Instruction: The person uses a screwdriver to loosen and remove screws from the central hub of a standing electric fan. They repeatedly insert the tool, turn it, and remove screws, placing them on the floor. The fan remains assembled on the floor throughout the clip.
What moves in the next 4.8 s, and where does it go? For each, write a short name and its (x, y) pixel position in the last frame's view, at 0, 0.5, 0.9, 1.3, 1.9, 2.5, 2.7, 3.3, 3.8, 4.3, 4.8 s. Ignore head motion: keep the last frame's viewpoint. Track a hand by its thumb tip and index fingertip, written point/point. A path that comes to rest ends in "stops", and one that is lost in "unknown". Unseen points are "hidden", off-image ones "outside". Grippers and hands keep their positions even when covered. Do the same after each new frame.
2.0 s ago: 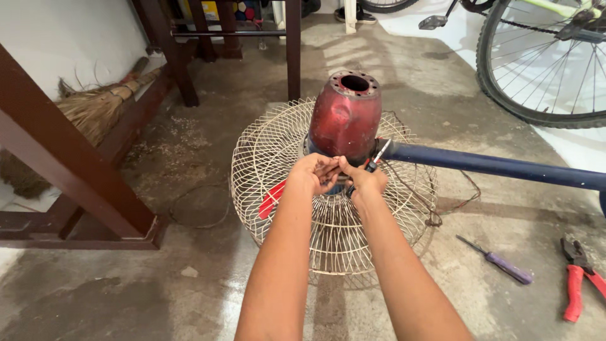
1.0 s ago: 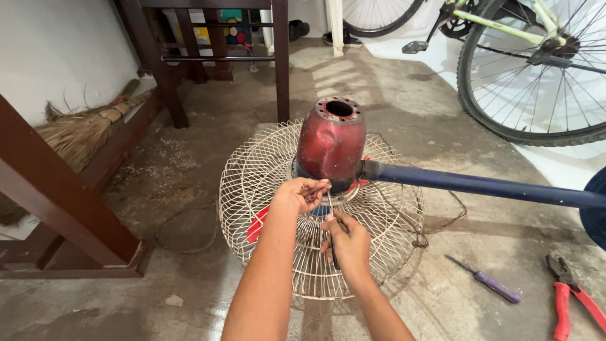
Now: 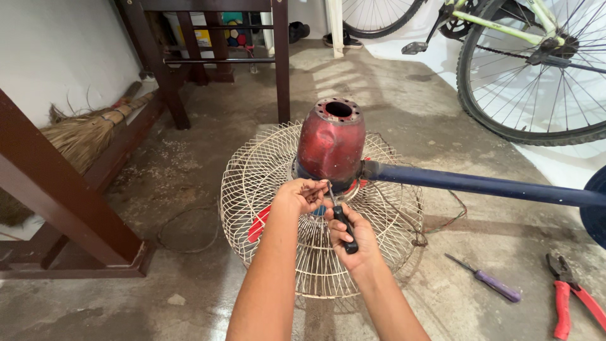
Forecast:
black-handled screwdriver: (343, 223) (342, 223) (340, 225) (341, 223) (333, 223) (366, 225) (410, 218) (426, 206) (427, 194) (420, 169) (409, 172)
left hand: (321, 183)/(323, 182) (320, 184)/(322, 182) (322, 183)/(323, 182) (321, 184)/(323, 182) (322, 185)/(325, 184) (317, 187)/(322, 182) (313, 191)/(319, 186) (288, 182)/(290, 175) (286, 178)/(288, 171) (279, 170)/(283, 163) (305, 188)/(302, 183)
right hand: (345, 205)/(330, 205) (345, 205)/(330, 205) (343, 206)/(326, 206) (343, 205)/(328, 205) (338, 204)/(325, 205) (368, 203)/(355, 206) (413, 196)/(400, 200) (426, 187)/(415, 191) (425, 172)/(415, 178) (414, 146)/(407, 153) (401, 152)/(397, 156)

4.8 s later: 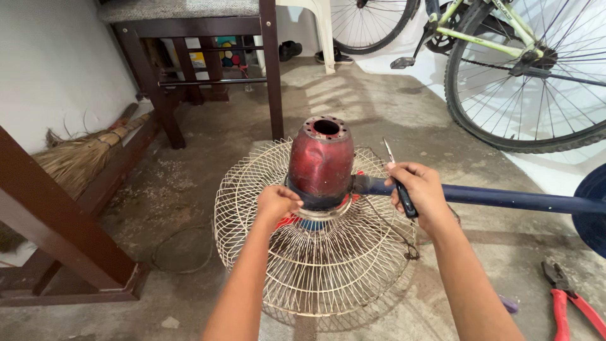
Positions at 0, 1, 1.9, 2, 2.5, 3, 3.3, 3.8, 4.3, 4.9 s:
black-handled screwdriver: (401, 186) (461, 247) (442, 280) stops
left hand: (300, 205)/(297, 200) (304, 215)/(309, 207) (272, 204)/(266, 202) (271, 202)/(264, 201) (270, 207)/(255, 208) (272, 167)/(266, 163) (287, 174)/(285, 156) (286, 175)/(287, 157) (282, 178)/(284, 158) (268, 215)/(264, 202)
right hand: (390, 167)/(387, 171) (456, 239)/(458, 247) (411, 207)/(414, 207) (401, 209)/(405, 207) (400, 206)/(408, 221) (392, 174)/(401, 176) (364, 176)/(364, 173) (363, 187)/(366, 181) (357, 174)/(351, 166) (345, 242)/(342, 236)

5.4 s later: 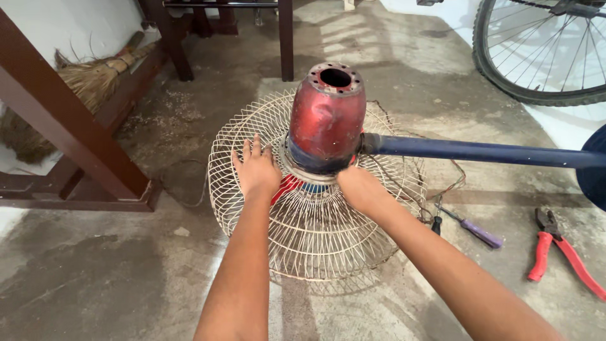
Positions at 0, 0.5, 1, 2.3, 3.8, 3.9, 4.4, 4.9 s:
right hand: (347, 186)/(349, 188) (346, 182)/(345, 179) (326, 163)/(329, 161) stops

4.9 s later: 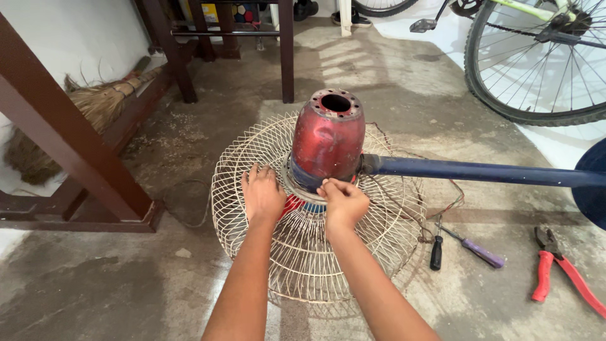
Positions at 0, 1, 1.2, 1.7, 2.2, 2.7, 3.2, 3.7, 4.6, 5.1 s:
purple-handled screwdriver: (472, 247) (472, 247) (472, 247) (472, 247) (472, 247) (465, 244) (393, 217) (349, 217) (345, 227) (339, 225)
left hand: (278, 185)/(271, 170) (278, 184)/(271, 169) (278, 185)/(271, 169) (320, 187)/(323, 181) stops
right hand: (328, 182)/(329, 182) (327, 185)/(328, 183) (328, 184)/(330, 180) (329, 185)/(331, 183) (326, 184)/(327, 180) (468, 247)/(480, 232) (401, 236)/(412, 224) (351, 230)/(356, 208) (346, 232)/(345, 218) (343, 226)/(338, 219)

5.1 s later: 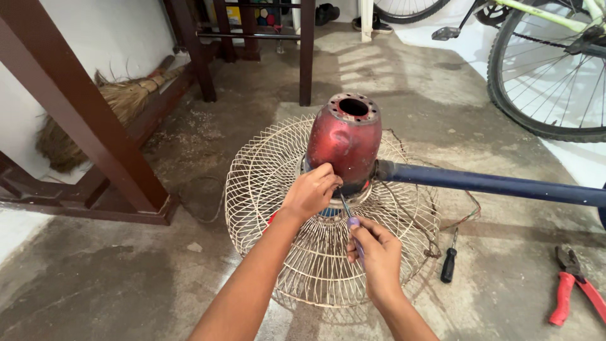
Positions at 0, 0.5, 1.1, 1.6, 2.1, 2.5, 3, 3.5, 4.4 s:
left hand: (333, 187)/(339, 183) (334, 187)/(339, 183) (335, 187)/(338, 184) (337, 187)/(339, 184) (337, 189)/(340, 185) (335, 189)/(340, 187) (336, 194)/(339, 189) (345, 192)/(340, 187) (339, 192)/(339, 187)
right hand: (356, 227)/(351, 219) (357, 223)/(353, 217) (354, 221)/(350, 222) (343, 220)/(342, 221) (350, 232)/(354, 211) (353, 218)/(345, 219) (351, 227)/(354, 213) (352, 226)/(356, 214) (357, 229)/(361, 211)

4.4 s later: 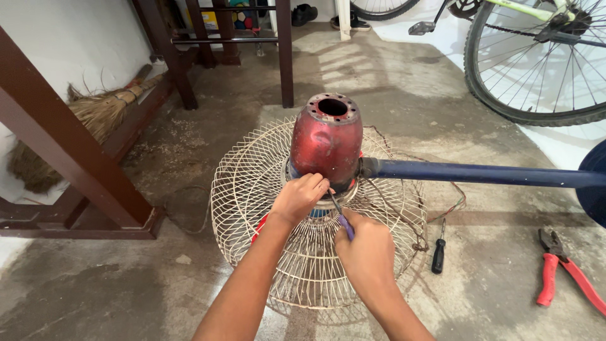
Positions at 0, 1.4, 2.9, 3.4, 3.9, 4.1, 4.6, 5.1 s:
right hand: (342, 228)/(345, 210) (345, 222)/(346, 204) (332, 233)/(342, 225) (339, 224)/(340, 225) (337, 229)/(342, 228) (340, 223)/(344, 224) (337, 220)/(341, 225) (340, 227)/(348, 226)

